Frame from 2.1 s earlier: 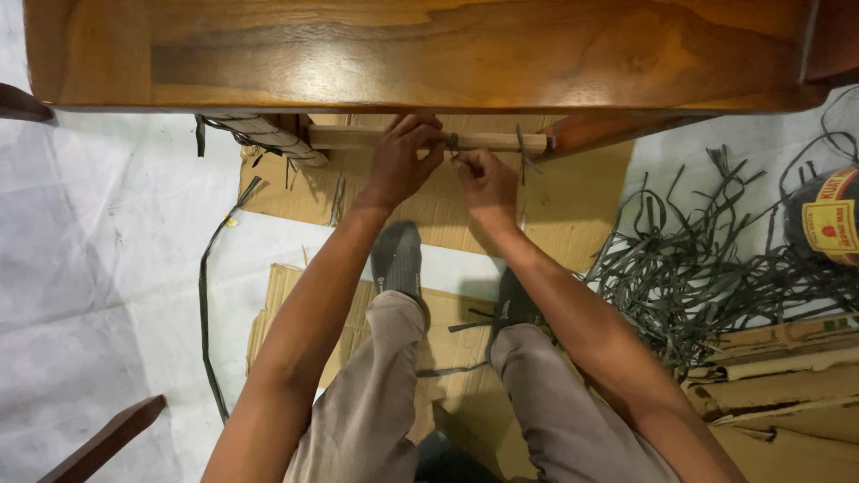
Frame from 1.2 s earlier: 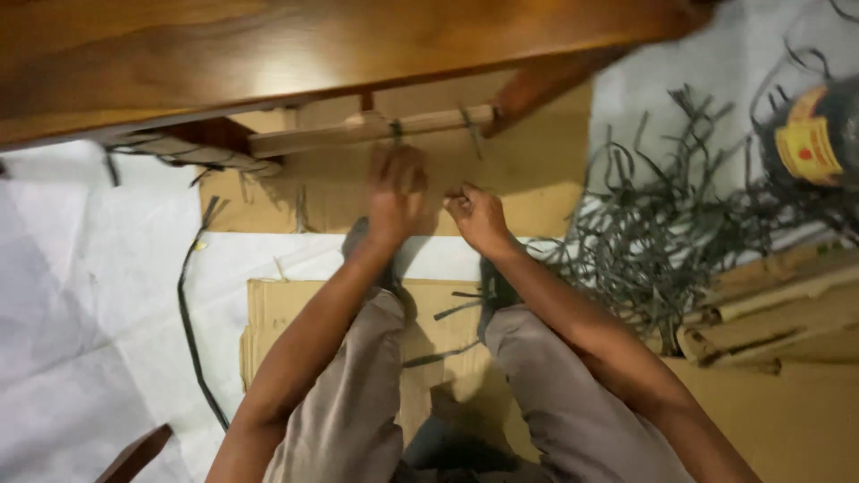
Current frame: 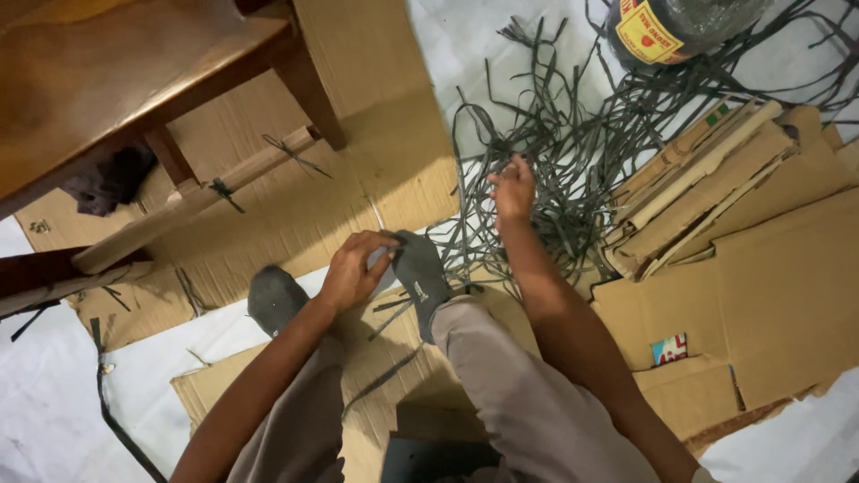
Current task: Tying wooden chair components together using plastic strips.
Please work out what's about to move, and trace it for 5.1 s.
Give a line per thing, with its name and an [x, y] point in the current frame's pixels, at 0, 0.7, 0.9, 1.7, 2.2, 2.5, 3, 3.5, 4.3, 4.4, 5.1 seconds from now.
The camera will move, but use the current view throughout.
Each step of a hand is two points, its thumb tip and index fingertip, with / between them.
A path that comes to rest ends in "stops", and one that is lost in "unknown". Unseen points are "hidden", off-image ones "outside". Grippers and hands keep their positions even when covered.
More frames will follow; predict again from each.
black plastic strip: [502, 166] [354, 213] [329, 233] [290, 262] [264, 254] [304, 248] [318, 262] [320, 259] [309, 229] [307, 226] [299, 222]
left hand: [388, 258]/[394, 245] [354, 236]/[351, 215] [336, 235]/[337, 241] [224, 256]/[241, 261] [205, 263]/[209, 255] [207, 228]/[170, 199] [224, 199]/[198, 181] [236, 199]/[208, 179] [244, 176]/[233, 162] [253, 167]/[244, 152] [239, 148]/[234, 137]
right hand: [509, 167]/[511, 155] [375, 236]/[369, 228] [351, 253]/[352, 246] [316, 259]/[322, 261] [275, 241]/[290, 242] [298, 236]/[301, 235] [315, 253]/[314, 253] [322, 254]/[320, 253] [280, 189]/[274, 185] stops

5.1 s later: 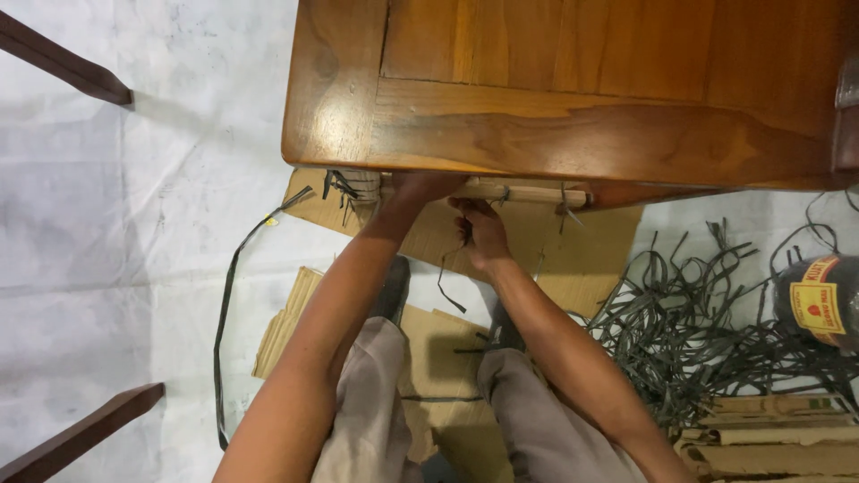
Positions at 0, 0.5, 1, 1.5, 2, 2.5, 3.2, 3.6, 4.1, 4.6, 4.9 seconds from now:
black plastic strip: [460, 243] [460, 243] [468, 204] [471, 188] [472, 190] [462, 195] [461, 196] [459, 197] [457, 205] stops
left hand: [472, 161]/[468, 148] [470, 163]/[468, 144] [459, 169]/[457, 151] [458, 177]/[452, 164] [460, 186]/[458, 173] [454, 183]/[451, 168] [453, 180]/[450, 166] [451, 182]/[449, 163] [437, 178]/[442, 162] [458, 186]/[449, 166] [455, 195]/[459, 184]
right hand: [465, 204]/[456, 198] [465, 207]/[458, 195] [476, 214]/[471, 220] [499, 157]/[489, 166] [505, 160]/[492, 170] [470, 217]/[463, 218] [461, 204]/[461, 195] [454, 210]/[447, 216] [456, 209]/[450, 210] [455, 222]/[451, 224] [457, 224]/[459, 221]

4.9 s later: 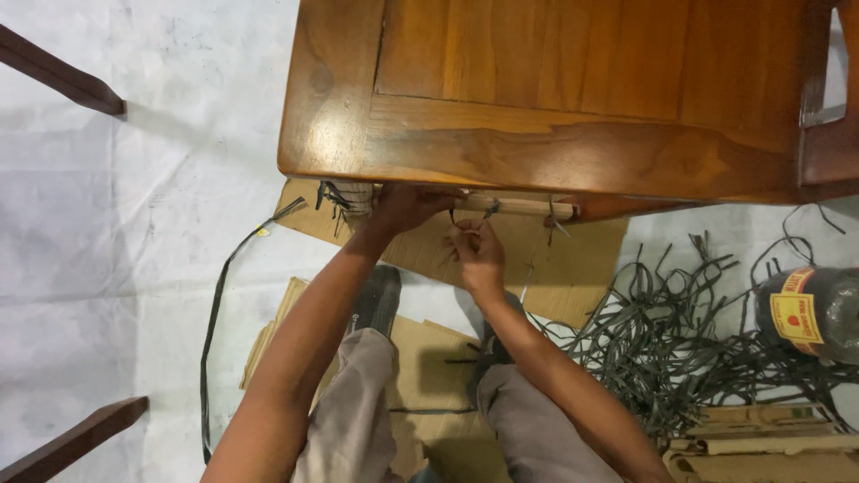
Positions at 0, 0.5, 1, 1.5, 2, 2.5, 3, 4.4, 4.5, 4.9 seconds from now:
black plastic strip: [452, 215] [453, 215] [458, 216] [459, 203] [453, 205] [460, 200] stops
left hand: [453, 203]/[457, 193] [454, 208]/[454, 197] [456, 211]/[457, 200] [457, 203]/[457, 196] [455, 201]/[452, 192] [457, 208]/[457, 193] [458, 202]/[455, 188] [438, 184]/[437, 172] [441, 187]/[441, 174] [452, 190]/[450, 183]
right hand: [455, 232]/[456, 229] [453, 236]/[453, 230] [466, 223]/[464, 209] [468, 201]/[474, 195] [460, 211]/[463, 206] [467, 203]/[464, 211] [468, 202]/[464, 208] [465, 226]/[468, 228] [467, 226]/[467, 230] [476, 206]/[472, 204]

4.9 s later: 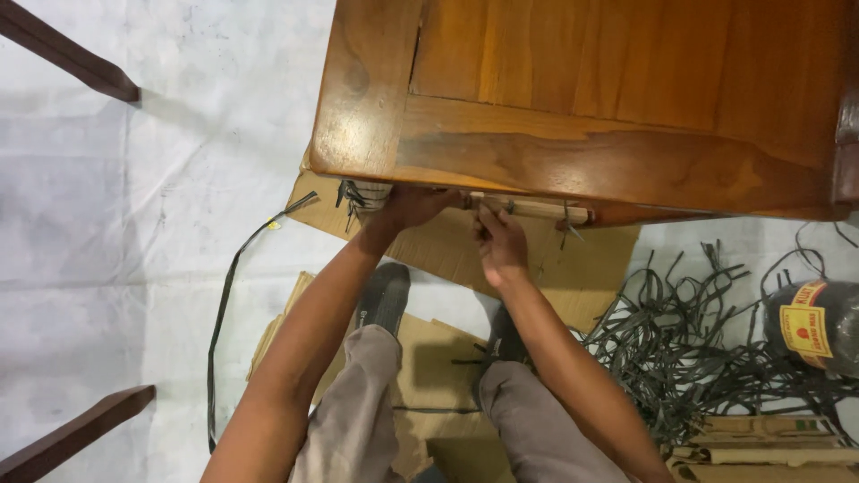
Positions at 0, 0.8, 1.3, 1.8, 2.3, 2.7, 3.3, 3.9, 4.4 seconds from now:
right hand: [483, 209]/[479, 207] [470, 206]/[474, 210] [477, 200]/[480, 204] [465, 209]/[471, 201] [468, 208]/[468, 207] [466, 205]/[463, 206] [466, 206]/[464, 208] [465, 220]/[469, 218] [468, 229]/[474, 233]

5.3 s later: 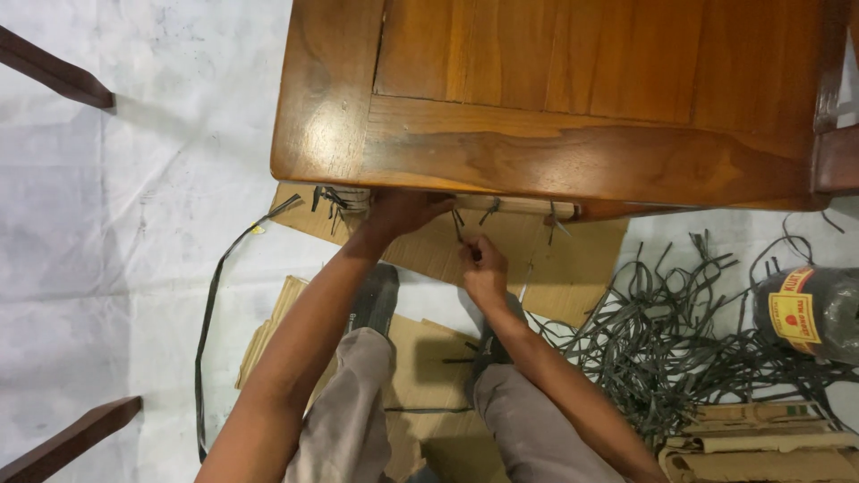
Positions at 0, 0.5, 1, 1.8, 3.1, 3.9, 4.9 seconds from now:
black plastic strip: hidden hidden hidden hidden [606, 355] [442, 265] [408, 281]
left hand: [454, 206]/[443, 182] [453, 205]/[441, 185] [447, 203]/[442, 177] [463, 316]/[470, 296] [465, 316]/[467, 304] [429, 229]/[427, 237] [415, 203]/[415, 191]
right hand: [461, 245]/[465, 242] [466, 250]/[471, 249] [481, 259]/[485, 259] [546, 344]/[549, 339] [653, 362]/[639, 349] [457, 296]/[446, 293] [419, 295]/[422, 308]

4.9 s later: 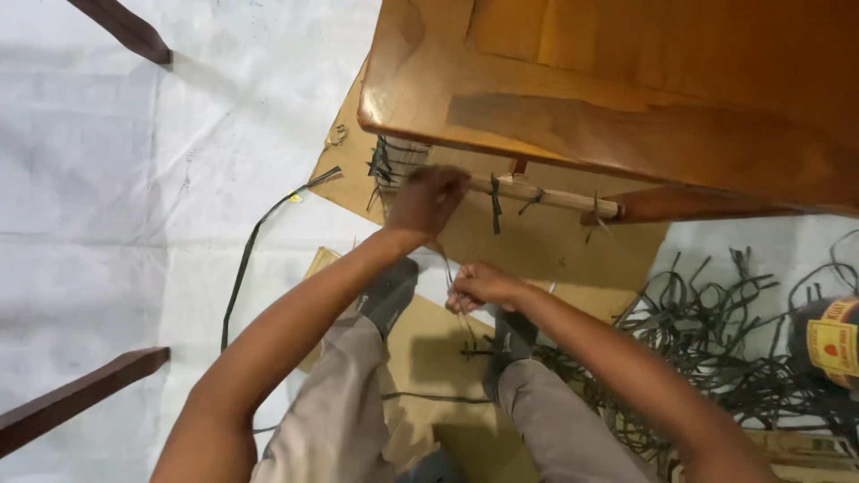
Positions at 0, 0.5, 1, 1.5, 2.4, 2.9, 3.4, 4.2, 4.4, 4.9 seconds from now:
black plastic strip: [446, 264] [443, 246] [453, 240] [453, 208] [444, 215] [447, 211] [449, 208] [446, 207] [447, 211] [443, 218]
left hand: [465, 190]/[465, 178] [464, 208]/[466, 184] [463, 189]/[472, 176] [460, 205]/[448, 185] [441, 201]/[443, 190] [440, 204]/[447, 196] [439, 206]/[445, 192] [443, 216]/[442, 209] [438, 217]/[442, 204] [434, 210]/[436, 199]
right hand: [451, 281]/[453, 292] [465, 195]/[456, 203] [454, 205]/[445, 211] [456, 214]/[450, 212] [446, 222]/[447, 219] [450, 184]/[458, 163] [462, 191]/[463, 180] [439, 217]/[433, 219] [440, 221]/[439, 222] [445, 221]/[449, 239]

